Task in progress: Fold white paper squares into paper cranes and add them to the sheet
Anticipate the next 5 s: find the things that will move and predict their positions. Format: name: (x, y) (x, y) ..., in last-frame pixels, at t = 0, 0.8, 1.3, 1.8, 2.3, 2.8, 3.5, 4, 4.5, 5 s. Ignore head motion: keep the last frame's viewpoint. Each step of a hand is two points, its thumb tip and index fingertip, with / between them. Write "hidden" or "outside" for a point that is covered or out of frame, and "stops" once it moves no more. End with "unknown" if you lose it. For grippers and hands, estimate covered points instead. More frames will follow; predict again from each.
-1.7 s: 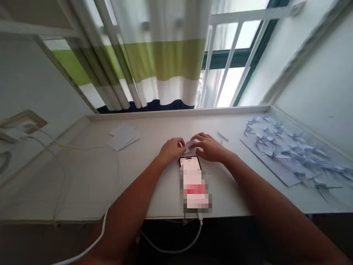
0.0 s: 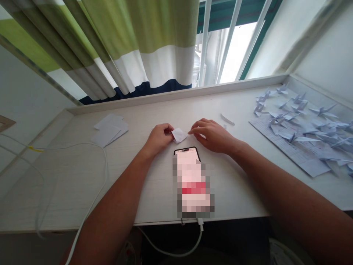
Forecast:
folded white origami paper: (180, 135) (181, 134) (183, 134) stops
left hand: (176, 136)/(175, 134) (182, 135)/(184, 132) (185, 135)/(187, 131) (181, 133)/(181, 135) (180, 135)/(181, 134) (180, 136)/(182, 135) (180, 137)/(185, 136) (182, 138)/(188, 139) (182, 136)/(184, 135) (181, 136)/(182, 138)
right hand: (195, 134)/(187, 135) (193, 137)/(180, 139) (193, 133)/(186, 135) (191, 136)/(187, 137) (193, 133)/(191, 134) (195, 133)/(193, 135) (192, 131)/(191, 133) (193, 135)/(190, 135) stops

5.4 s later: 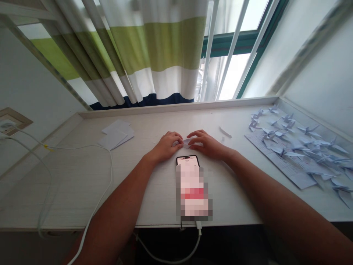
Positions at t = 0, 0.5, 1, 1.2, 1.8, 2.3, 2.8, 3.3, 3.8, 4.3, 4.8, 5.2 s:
folded white origami paper: (186, 143) (188, 143) (189, 144) (189, 144) (191, 143) (190, 143) (190, 140) (191, 141) (191, 140) (190, 136) (190, 140) (189, 142)
left hand: (183, 145)/(183, 146) (186, 146)/(184, 148) (186, 146)/(183, 149) (187, 145)/(183, 148) (187, 145)/(189, 145) (187, 146)/(191, 144) (187, 140)/(190, 140) (193, 141)/(192, 140) (194, 139)/(192, 138) (194, 136)/(192, 133) (194, 138)/(194, 136) (195, 138)/(194, 137)
right hand: (191, 147)/(187, 148) (192, 145)/(190, 146) (191, 143)/(195, 145) (192, 143)/(197, 144) (197, 140)/(194, 142) (197, 142)/(191, 144) (195, 142)/(190, 138) (193, 138)/(192, 137) (194, 134)/(192, 137) (194, 130)/(193, 131) (192, 133)/(191, 132) (193, 133)/(190, 132)

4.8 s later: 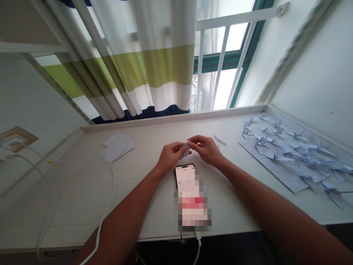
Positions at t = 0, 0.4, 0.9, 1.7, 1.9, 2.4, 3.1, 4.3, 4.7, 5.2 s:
left hand: (189, 148)/(189, 145) (190, 148)/(189, 147) (190, 149)/(191, 147) (187, 145)/(187, 145) (186, 144)/(185, 144) (185, 143)/(185, 144) (185, 142)/(184, 141) (190, 147)/(190, 147) (191, 148)/(191, 149) (192, 150)/(192, 150)
right hand: (187, 143)/(186, 142) (188, 143)/(186, 142) (188, 143)/(188, 145) (185, 144)/(186, 145) (185, 144)/(185, 145) (183, 146)/(185, 150) (184, 144)/(185, 148) (187, 142)/(188, 145) stops

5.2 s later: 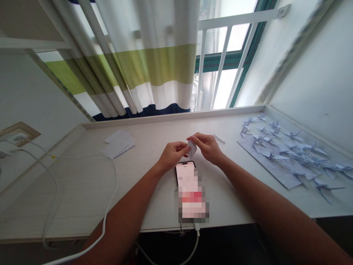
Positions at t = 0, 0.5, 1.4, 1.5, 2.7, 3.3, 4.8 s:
folded white origami paper: (191, 149) (190, 149) (181, 140) (179, 139) (182, 139) (183, 145) (183, 143)
left hand: (193, 147)/(193, 148) (196, 149)/(195, 150) (184, 139)/(185, 140) (183, 138)/(183, 140) (185, 140)/(184, 141) (187, 142)/(179, 140) (186, 146)/(185, 139)
right hand: (191, 137)/(188, 141) (191, 135)/(188, 139) (186, 144)/(187, 140) (185, 145)/(187, 141) (185, 145)/(188, 151) (186, 148)/(183, 141) (187, 147)/(185, 143)

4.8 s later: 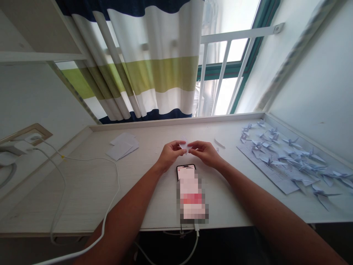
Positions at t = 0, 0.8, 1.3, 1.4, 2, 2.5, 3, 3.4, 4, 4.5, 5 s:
right hand: (189, 150)/(187, 147) (191, 149)/(187, 147) (189, 153)/(185, 154) (189, 153)/(185, 153) (190, 149)/(190, 151) (189, 150)/(186, 143) (189, 149)/(188, 146) (191, 146)/(189, 147) (190, 147)/(188, 146) (190, 148)/(187, 146) (191, 146)/(190, 139)

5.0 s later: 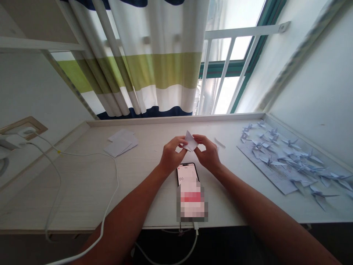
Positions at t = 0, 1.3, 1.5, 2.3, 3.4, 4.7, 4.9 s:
folded white origami paper: (190, 142) (187, 143) (189, 141) (185, 151) (185, 150) (182, 151) (181, 151)
left hand: (189, 147)/(188, 145) (189, 145)/(184, 134) (190, 147)/(185, 134) (190, 154)/(191, 140) (180, 152)/(182, 152) (178, 149)/(177, 150) (179, 149)/(176, 150)
right hand: (192, 144)/(191, 138) (189, 144)/(189, 140) (193, 143)/(191, 137) (193, 153)/(189, 155) (190, 153)/(187, 154) stops

